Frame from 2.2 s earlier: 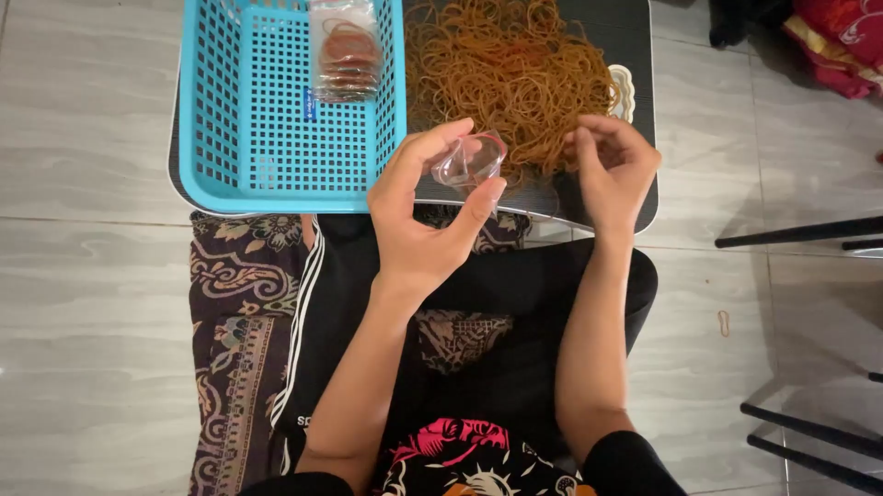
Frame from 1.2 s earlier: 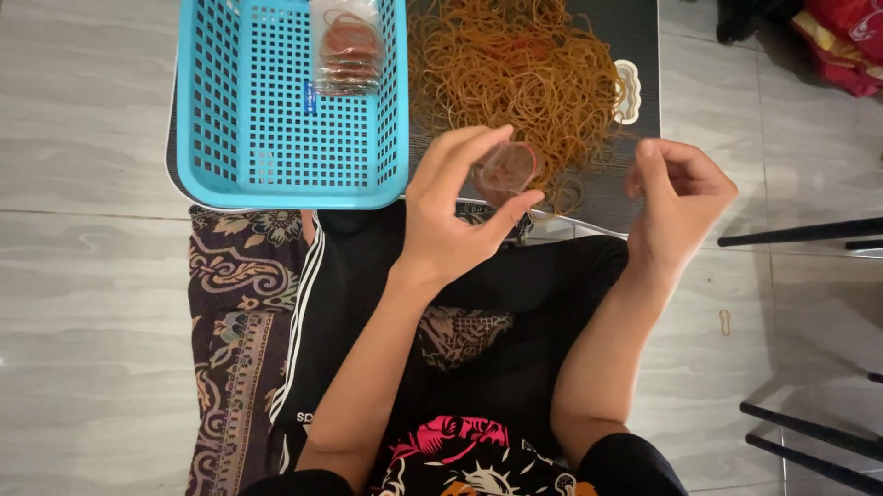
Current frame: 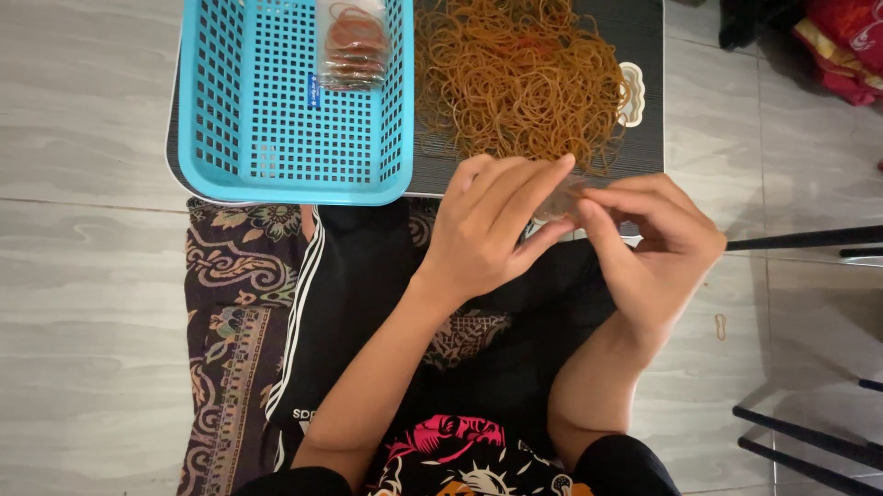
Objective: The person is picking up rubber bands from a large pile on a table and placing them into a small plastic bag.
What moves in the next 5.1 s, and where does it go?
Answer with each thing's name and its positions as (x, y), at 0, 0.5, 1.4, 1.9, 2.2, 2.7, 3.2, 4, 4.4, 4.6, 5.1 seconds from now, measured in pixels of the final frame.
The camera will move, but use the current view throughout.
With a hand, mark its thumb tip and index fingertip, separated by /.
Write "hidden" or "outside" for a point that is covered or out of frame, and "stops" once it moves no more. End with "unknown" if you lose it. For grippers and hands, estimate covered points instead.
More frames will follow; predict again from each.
small clear zip bag with rubber bands: (560, 201) (573, 214) (545, 183) (564, 183) (572, 187) (551, 242) (548, 232) (563, 226) (573, 222) (573, 220) (557, 225)
left hand: (579, 216)/(566, 161) (599, 250)/(593, 172) (583, 214)/(588, 209) (594, 230)/(598, 225) (597, 240)/(602, 234) (562, 276)/(588, 193) (552, 249)/(568, 223) (565, 229)/(574, 208) (565, 230)/(574, 186) (552, 203)/(565, 201) (556, 190)/(564, 193)
right hand: (582, 193)/(590, 193) (585, 190)/(593, 192) (561, 189)/(578, 192) (575, 181)/(605, 217) (579, 169)/(602, 197) (535, 246)/(607, 255) (544, 234)/(575, 223) (554, 225)/(560, 214) (550, 211)/(556, 203) (549, 214)/(556, 205) (543, 221)/(542, 195)

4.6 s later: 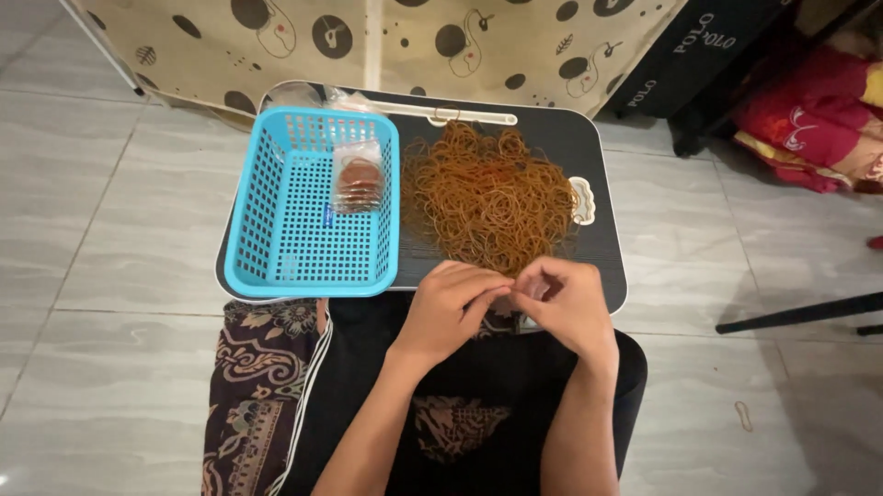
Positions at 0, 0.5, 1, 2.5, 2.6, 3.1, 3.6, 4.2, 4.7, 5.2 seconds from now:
small clear zip bag with rubber bands: (527, 302) (511, 305) (516, 295) (519, 301) (515, 304) (503, 317) (469, 309) (454, 298) (457, 285) (495, 282)
left hand: (503, 287)/(513, 286) (501, 277)/(509, 278) (498, 276)/(505, 276) (513, 293)/(515, 288) (503, 294)/(507, 290) (489, 294)/(501, 289) (445, 276)/(452, 274) (411, 282)/(426, 273) (447, 283)/(449, 280) (480, 291)/(477, 279)
right hand: (513, 299)/(516, 290) (504, 304)/(498, 282) (495, 293)/(488, 277) (502, 310)/(506, 303) (496, 311)/(505, 306) (499, 320)/(504, 312) (457, 306)/(465, 304) (439, 284)/(443, 284) (463, 274)/(461, 276) (511, 271)/(515, 269)

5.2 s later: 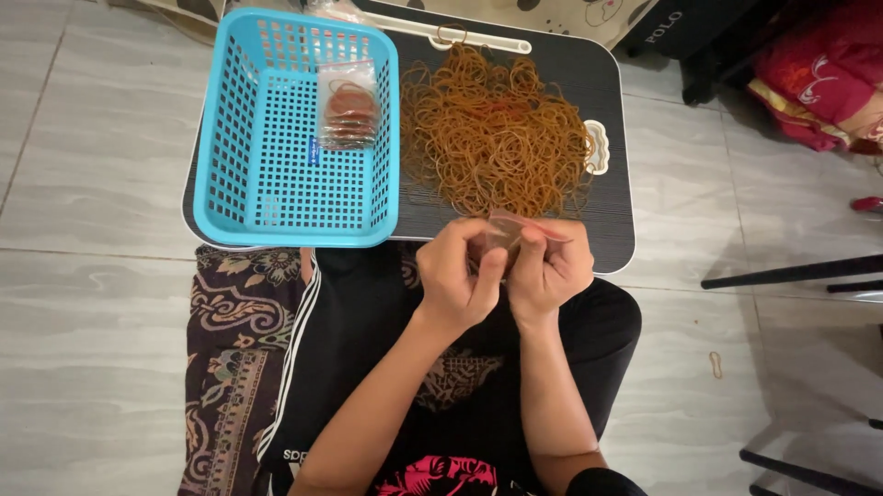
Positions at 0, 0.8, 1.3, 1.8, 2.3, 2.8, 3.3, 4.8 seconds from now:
small clear zip bag with rubber bands: (513, 238) (500, 254) (507, 261) (506, 263) (496, 259) (501, 256) (493, 259) (513, 245)
left hand: (502, 249)/(494, 234) (480, 237)/(485, 231) (495, 228)/(498, 228) (500, 228)/(503, 234) (488, 218)/(491, 224) (498, 216)/(496, 214) (495, 219)/(493, 219) (519, 240)/(510, 230)
right hand: (532, 226)/(533, 223) (515, 243)/(519, 230) (503, 233)/(509, 230) (504, 234)/(512, 232) (507, 231)/(508, 229) (516, 220)/(520, 219) (517, 222)/(503, 228) (524, 231)/(531, 232)

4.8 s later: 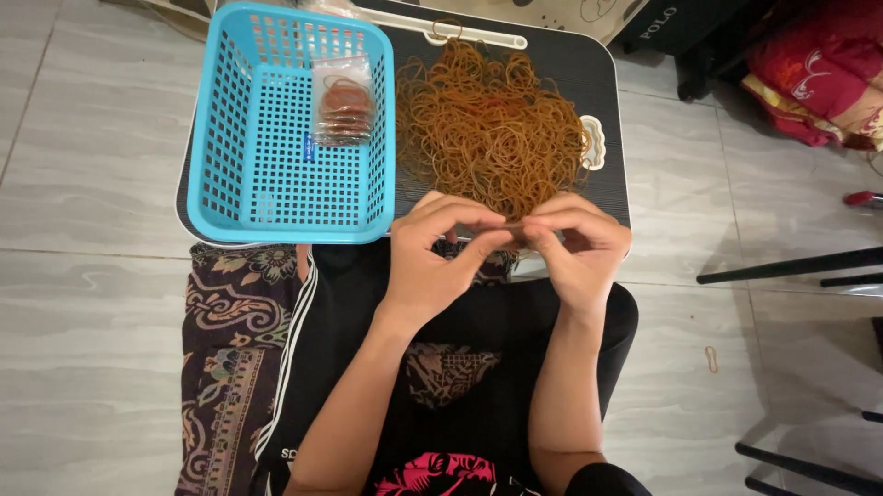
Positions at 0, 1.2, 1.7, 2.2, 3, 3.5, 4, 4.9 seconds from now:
small clear zip bag with rubber bands: (508, 237) (515, 236) (501, 244) (507, 240) (497, 246) (501, 252) (506, 252) (536, 228)
left hand: (513, 232)/(504, 221) (520, 232)/(506, 223) (506, 227)/(504, 214) (496, 234)/(505, 229) (514, 237)/(506, 222) (499, 220)/(501, 218) (513, 226)/(513, 230) (466, 211)/(468, 209)
right hand: (519, 223)/(525, 224) (541, 217)/(542, 220) (527, 214)/(507, 222) (524, 226)/(521, 232) (535, 220)/(522, 222) (512, 216)/(504, 218) (514, 223)/(517, 228) (569, 217)/(568, 220)

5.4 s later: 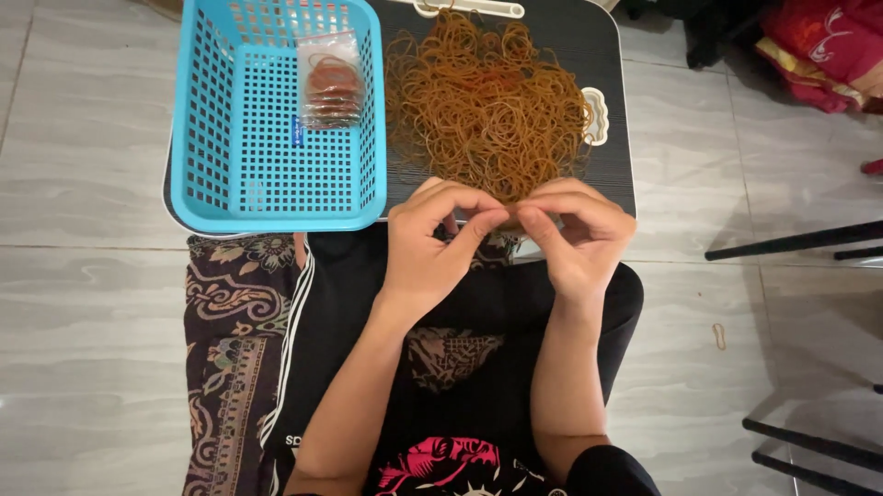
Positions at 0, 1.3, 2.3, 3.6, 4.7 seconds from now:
small clear zip bag with rubber bands: (510, 220) (535, 219) (557, 222) (365, 94) (343, 66)
left hand: (506, 209)/(502, 208) (521, 228)/(513, 222) (540, 251)/(532, 239) (348, 83)/(344, 69) outside
right hand: (516, 207)/(522, 210) (599, 189)/(572, 188) (623, 203)/(573, 232) (551, 157)/(533, 165) (560, 155)/(533, 162)

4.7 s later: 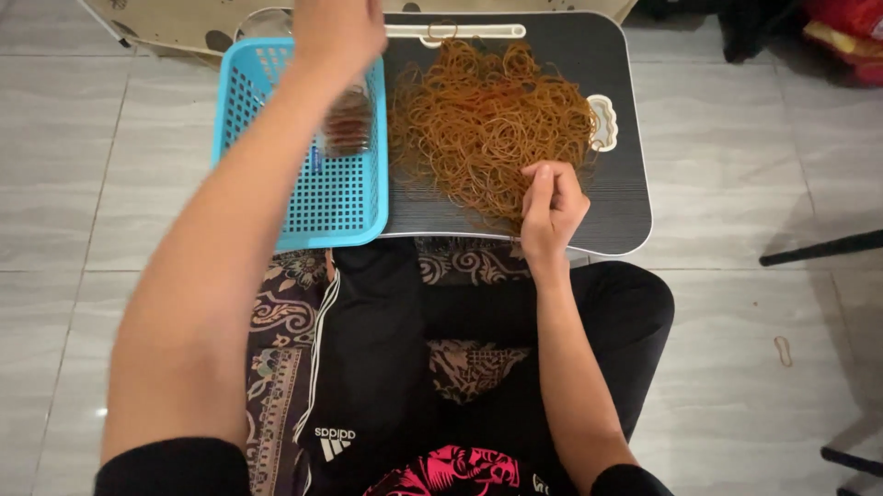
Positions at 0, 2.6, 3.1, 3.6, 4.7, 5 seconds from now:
empty small clear zip bag: hidden hidden hidden (403, 40) (466, 155) (481, 148)
right hand: (547, 169)/(524, 177) (535, 160)/(509, 169) (532, 155)/(511, 165) (530, 154)/(509, 162) (512, 175)/(501, 175) (476, 190)/(475, 177)

